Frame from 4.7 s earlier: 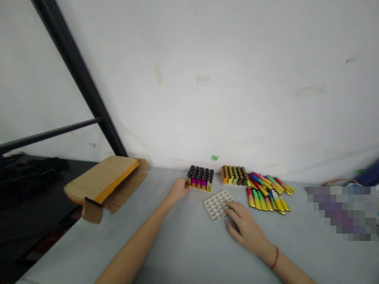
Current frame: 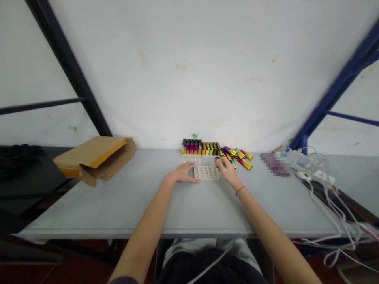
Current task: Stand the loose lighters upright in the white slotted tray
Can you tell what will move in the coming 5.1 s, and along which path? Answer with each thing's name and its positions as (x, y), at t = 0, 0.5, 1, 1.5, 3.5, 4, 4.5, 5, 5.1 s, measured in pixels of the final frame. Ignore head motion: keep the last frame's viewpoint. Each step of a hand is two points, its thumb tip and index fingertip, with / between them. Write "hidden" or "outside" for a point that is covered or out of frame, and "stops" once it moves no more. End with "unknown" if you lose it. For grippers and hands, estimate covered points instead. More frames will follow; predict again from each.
gold lighter: (218, 161) (196, 163) (196, 165) (198, 162) stops
red and yellow lighter: (243, 164) (243, 164) (243, 164) (243, 164) hidden hidden (230, 164) (200, 165) (199, 165)
right hand: (217, 161)/(216, 163) (198, 161)/(196, 160) (198, 165)/(196, 163) (199, 162)/(198, 157) unknown

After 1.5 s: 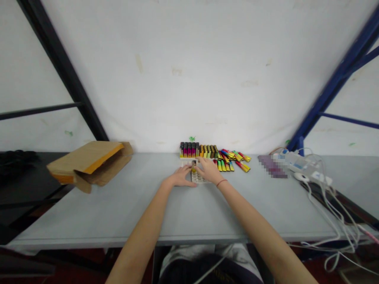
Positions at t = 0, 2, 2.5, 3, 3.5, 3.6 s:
red and yellow lighter: (242, 166) hidden hidden (228, 166) (198, 168) (197, 168)

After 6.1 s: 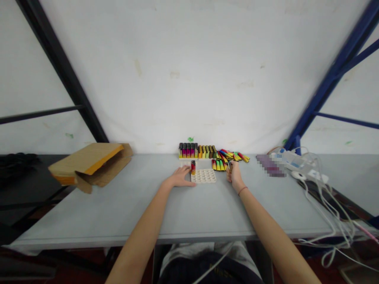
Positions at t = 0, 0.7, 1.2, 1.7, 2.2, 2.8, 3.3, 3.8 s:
gray and yellow lighter: (230, 167) (223, 165) (218, 163) (193, 172) stops

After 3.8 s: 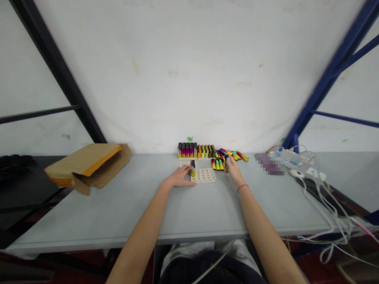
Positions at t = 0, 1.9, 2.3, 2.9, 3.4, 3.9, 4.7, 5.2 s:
blue and yellow lighter: (228, 160) hidden (201, 171) (193, 174) stops
red and yellow lighter: (225, 165) (225, 165) (225, 165) (225, 165) (225, 166) (228, 168) (217, 166) (219, 167)

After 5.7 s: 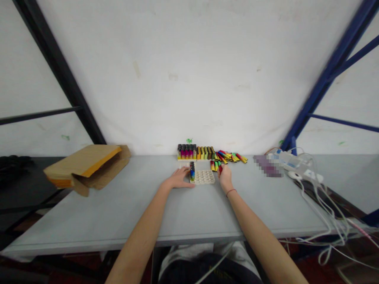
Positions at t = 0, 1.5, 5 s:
red and yellow lighter: (220, 170) (194, 176) (193, 179)
green and yellow lighter: (220, 166) (220, 166) (228, 165)
right hand: (218, 165)/(215, 171) (196, 176)/(196, 170) (227, 157)/(223, 164)

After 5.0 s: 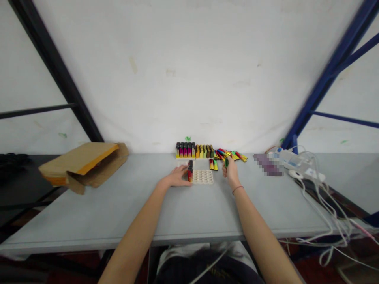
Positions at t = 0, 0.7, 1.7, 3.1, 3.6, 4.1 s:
green and yellow lighter: (226, 163) (200, 168) (196, 167) stops
right hand: (225, 156)/(221, 162) (202, 168)/(201, 164) (224, 172)/(222, 165) unknown

